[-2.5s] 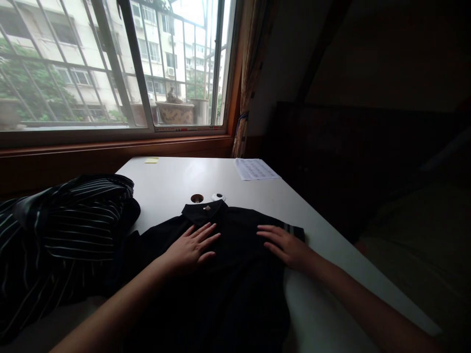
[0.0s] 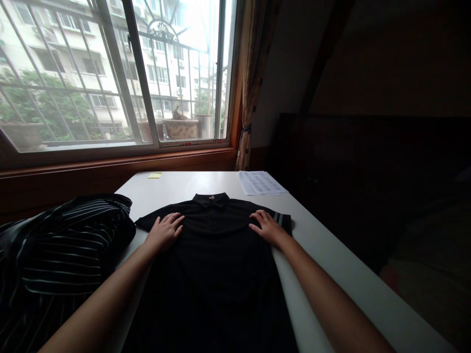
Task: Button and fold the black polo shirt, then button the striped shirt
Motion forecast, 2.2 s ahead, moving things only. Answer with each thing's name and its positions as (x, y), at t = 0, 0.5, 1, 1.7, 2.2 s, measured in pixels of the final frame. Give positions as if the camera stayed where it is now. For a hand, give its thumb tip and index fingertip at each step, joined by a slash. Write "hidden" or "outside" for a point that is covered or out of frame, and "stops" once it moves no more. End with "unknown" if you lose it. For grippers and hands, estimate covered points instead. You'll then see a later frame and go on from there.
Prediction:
black polo shirt: (213, 260) (207, 252) (207, 250) (205, 259) (205, 261)
left hand: (182, 226)/(185, 217) (180, 215)/(182, 207) (180, 212)/(182, 204) (164, 257)/(170, 243) (167, 263)/(174, 246)
right hand: (251, 226)/(250, 217) (245, 217)/(244, 209) (246, 213)/(244, 207) (251, 231)/(248, 221) (249, 245)/(245, 231)

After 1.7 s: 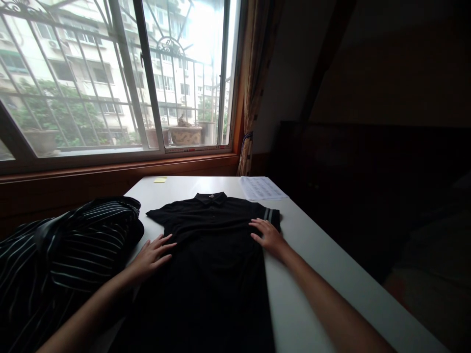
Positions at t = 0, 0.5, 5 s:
black polo shirt: (209, 260) (209, 261) (224, 307)
left hand: (170, 257)/(176, 244) (174, 262)/(179, 247) (162, 350)/(179, 329)
right hand: (252, 234)/(249, 224) (251, 247)/(246, 234) (310, 286)/(302, 284)

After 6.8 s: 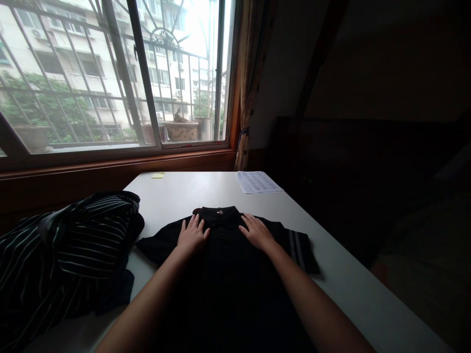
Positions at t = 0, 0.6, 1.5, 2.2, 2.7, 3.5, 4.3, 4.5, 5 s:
left hand: (210, 229)/(204, 220) (175, 228)/(173, 220) (162, 226)/(159, 226) (198, 261)/(200, 241) (184, 263)/(188, 246) (205, 230)/(203, 218) (187, 234)/(191, 222) (179, 234)/(184, 223) (182, 232)/(185, 221)
right hand: (240, 226)/(242, 216) (252, 225)/(251, 214) (252, 224)/(251, 216) (252, 224)/(251, 216) (252, 230)/(251, 220) (243, 223)/(243, 214) (290, 227)/(289, 226) (288, 237)/(293, 239) (295, 229)/(296, 227)

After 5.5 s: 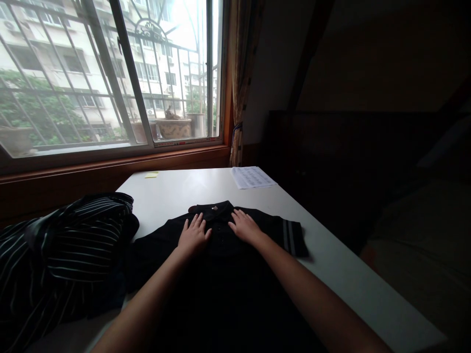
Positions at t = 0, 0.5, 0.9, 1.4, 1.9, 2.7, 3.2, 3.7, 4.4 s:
left hand: (210, 229)/(207, 221) (200, 223)/(194, 213) (200, 225)/(201, 218) (201, 223)/(198, 214) (200, 223)/(198, 213) (203, 276)/(206, 251) (189, 284)/(197, 260) (239, 285)/(243, 258) (264, 238)/(262, 225)
right hand: (232, 221)/(234, 213) (232, 219)/(233, 209) (234, 219)/(235, 210) (233, 218)/(234, 208) (240, 217)/(238, 208) (239, 265)/(236, 242) (297, 233)/(301, 222) (282, 223)/(286, 222) (271, 215)/(271, 215)

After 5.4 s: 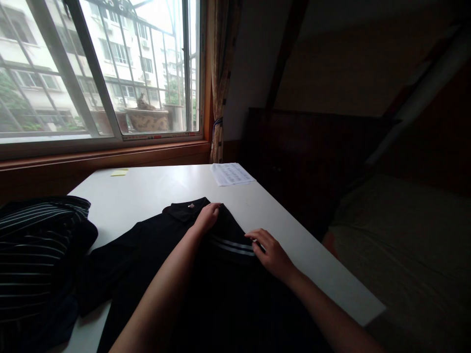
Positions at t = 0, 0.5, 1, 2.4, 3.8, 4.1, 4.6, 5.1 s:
black polo shirt: (202, 280) (204, 279) (204, 276) (201, 265) (200, 270) (199, 272) (200, 274) (203, 277)
left hand: (217, 208)/(222, 203) (218, 213)/(224, 204) (232, 223)/(232, 211) (228, 205)/(224, 192) (231, 210)/(235, 197) (245, 236)/(247, 220) (240, 226)/(237, 212) (231, 234)/(232, 221)
right hand: (254, 245)/(244, 238) (263, 249)/(256, 247) (264, 253)/(251, 252) (265, 249)/(254, 246) (269, 251)/(256, 249) stops

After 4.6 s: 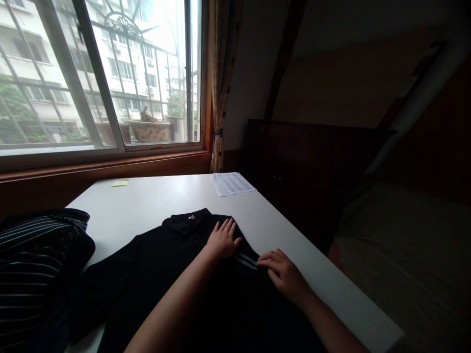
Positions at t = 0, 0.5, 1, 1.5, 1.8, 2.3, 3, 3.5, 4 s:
black polo shirt: (200, 293) (204, 297) (200, 305) (201, 301) (200, 300) (197, 303) (196, 306) (195, 311) (196, 311)
left hand: (242, 239)/(239, 224) (233, 248)/(234, 234) (170, 261)/(169, 241) (179, 237)/(172, 227) (176, 239)/(170, 227) (135, 248)/(132, 235) (89, 290)/(89, 284) (85, 254)/(86, 234) (101, 246)/(101, 222)
right hand: (271, 268)/(256, 265) (272, 268)/(257, 266) (250, 252)/(241, 246) (209, 229)/(216, 218) (211, 229)/(217, 217) unknown

